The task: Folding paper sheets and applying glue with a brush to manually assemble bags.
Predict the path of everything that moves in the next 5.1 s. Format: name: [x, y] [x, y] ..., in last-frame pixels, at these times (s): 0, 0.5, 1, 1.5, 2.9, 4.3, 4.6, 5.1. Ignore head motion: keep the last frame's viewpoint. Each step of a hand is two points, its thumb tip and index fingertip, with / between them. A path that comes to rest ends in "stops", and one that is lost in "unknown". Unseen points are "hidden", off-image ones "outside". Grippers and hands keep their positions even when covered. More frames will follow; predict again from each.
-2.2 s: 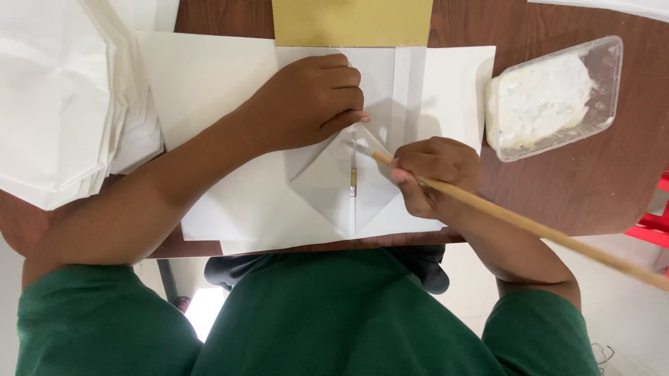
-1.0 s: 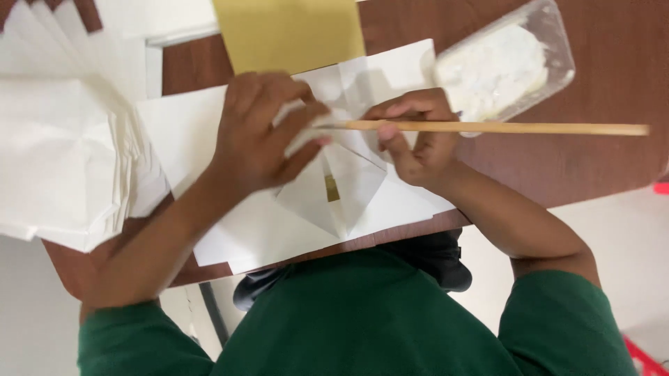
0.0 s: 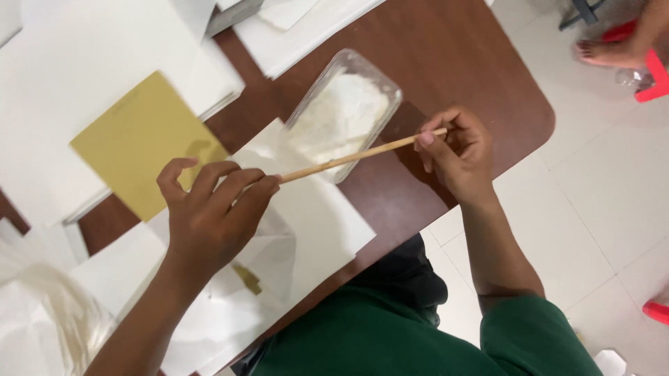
wooden-handled glue brush: [340, 162] [346, 119] [341, 116] [343, 106] stops
left hand: [269, 168]/[268, 189] [290, 103]/[294, 118] [249, 131]/[237, 125] [214, 267]/[202, 258] [221, 269]/[208, 279] [225, 265]/[210, 274] [220, 262]/[211, 273] [226, 273]/[217, 270]
right hand: [423, 132]/[429, 134] [426, 96]/[430, 90] [436, 95]/[433, 79] [363, 182]/[361, 175] [254, 244]/[256, 236] [251, 243]/[250, 241] [249, 240]/[252, 241] [253, 250]/[249, 244]

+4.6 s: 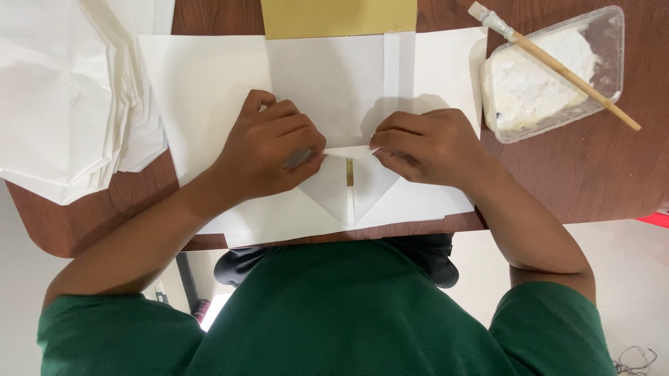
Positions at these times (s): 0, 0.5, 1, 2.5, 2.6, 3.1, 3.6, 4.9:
left hand: [324, 144]/[315, 150] [330, 161]/[322, 151] [320, 155]/[320, 154] [350, 166]/[322, 147] [351, 165]/[319, 148] [338, 156]/[315, 151] [318, 147]/[315, 140] [353, 166]/[320, 146]
right hand: [374, 141]/[376, 144] [380, 156]/[375, 146] [371, 152]/[370, 139] [347, 171]/[365, 137] [346, 173]/[365, 139] [348, 177]/[364, 141] [369, 145]/[368, 143] [351, 152]/[358, 132]

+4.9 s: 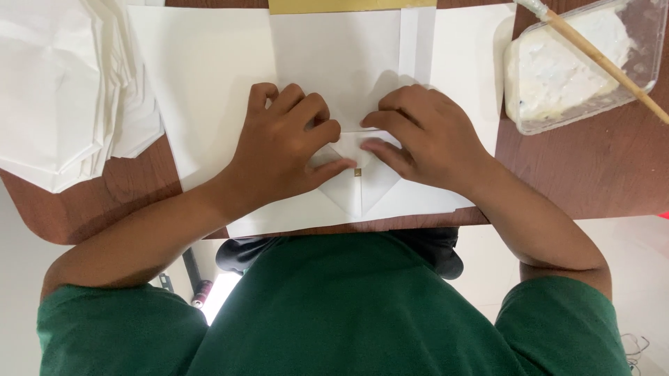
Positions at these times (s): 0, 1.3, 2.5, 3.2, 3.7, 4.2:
white paper bag with folded flaps: [355, 107] [354, 105] [346, 106] [353, 114] [344, 130] [352, 111]
left hand: [362, 157]/[327, 134] [318, 125]/[340, 135] [333, 192]/[343, 165] [329, 200]/[330, 176] [319, 187]/[323, 200] [325, 205]/[320, 204]
right hand: [360, 142]/[369, 120] [370, 146]/[385, 142] [397, 142]/[398, 150] [372, 207]/[377, 208] [387, 214]/[382, 214] [379, 197]/[384, 199]

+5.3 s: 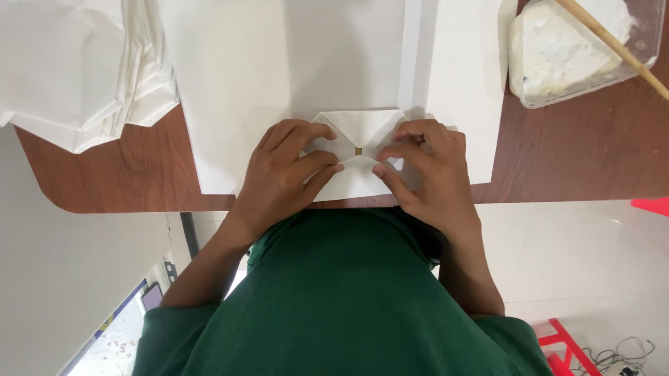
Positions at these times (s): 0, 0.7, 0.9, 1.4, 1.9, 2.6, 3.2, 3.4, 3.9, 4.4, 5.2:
wooden-handled glue brush: [593, 27] [593, 27] [593, 27] [593, 27] [593, 27] [593, 27] [593, 27] [593, 27] [593, 27] [593, 27] outside
white paper bag with folded flaps: [358, 78] [359, 76] [360, 78] [360, 81] [360, 87] [361, 86] [359, 95] [360, 95] [354, 77] stops
left hand: [336, 159]/[333, 162] [343, 151]/[340, 147] [332, 154]/[357, 147] [337, 157]/[358, 141] [342, 162]/[360, 132] [346, 168]/[359, 132] [361, 183]/[350, 127] [358, 190]/[350, 130] [348, 208]/[360, 115] [346, 197]/[353, 118] [623, 115]/[646, 21]
right hand: [375, 164]/[381, 160] [374, 144]/[384, 149] [373, 143]/[383, 148] [372, 143]/[385, 148] [369, 145]/[398, 139] [400, 140]/[395, 138] [354, 193]/[390, 130] [351, 203]/[388, 133] [361, 212]/[386, 142] [594, 17]/[609, 2] outside

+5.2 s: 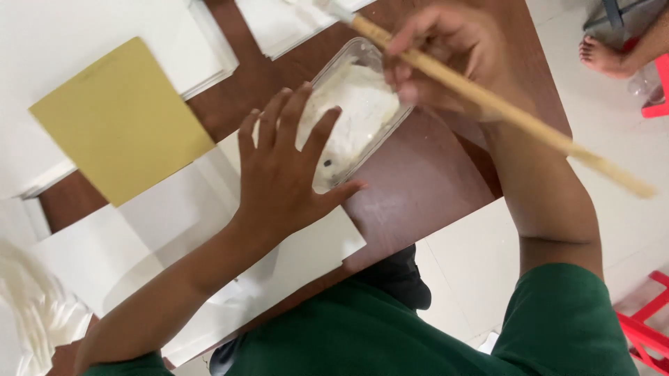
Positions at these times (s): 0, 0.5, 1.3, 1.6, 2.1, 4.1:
wooden-handled glue brush: [481, 97] [497, 77] [479, 137] [473, 124] [469, 87] [327, 295]
left hand: [369, 180]/[334, 111] [366, 158]/[314, 95] [364, 155]/[317, 98] [364, 158]/[317, 97] [363, 157]/[320, 100] [240, 262]/[215, 207]
right hand: [395, 93]/[393, 58] [447, 103]/[452, 80] [389, 130]/[386, 127] [389, 111]/[383, 113] [393, 87]/[385, 86] [328, 278]/[324, 264]

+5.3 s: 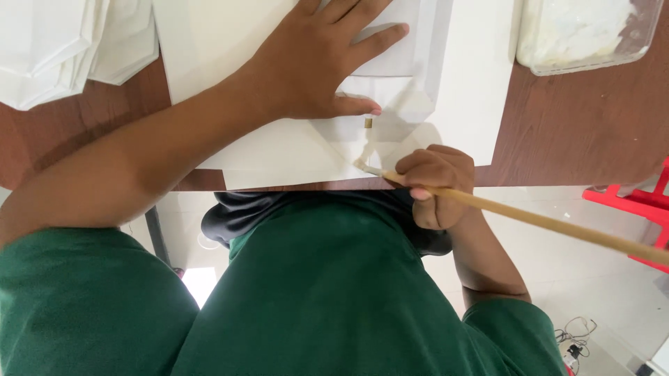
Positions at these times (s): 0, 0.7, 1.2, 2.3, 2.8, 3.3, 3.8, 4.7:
wooden-handled glue brush: [517, 214] [507, 211] [505, 218] [495, 266] [527, 144] [462, 270] [486, 259] [593, 201]
left hand: [373, 110]/[400, 27] [374, 110]/[399, 25] [375, 109]/[400, 25] [372, 111]/[400, 25] [372, 110]/[399, 25] [373, 109]/[398, 26] [372, 108]/[399, 24] [373, 109]/[421, 25]
right hand: [417, 188]/[409, 178] [419, 178]/[401, 166] [410, 180]/[397, 169] [406, 198]/[403, 190] [454, 143]/[437, 146] [404, 208]/[401, 202] [409, 198]/[401, 189] [542, 177]/[527, 166]

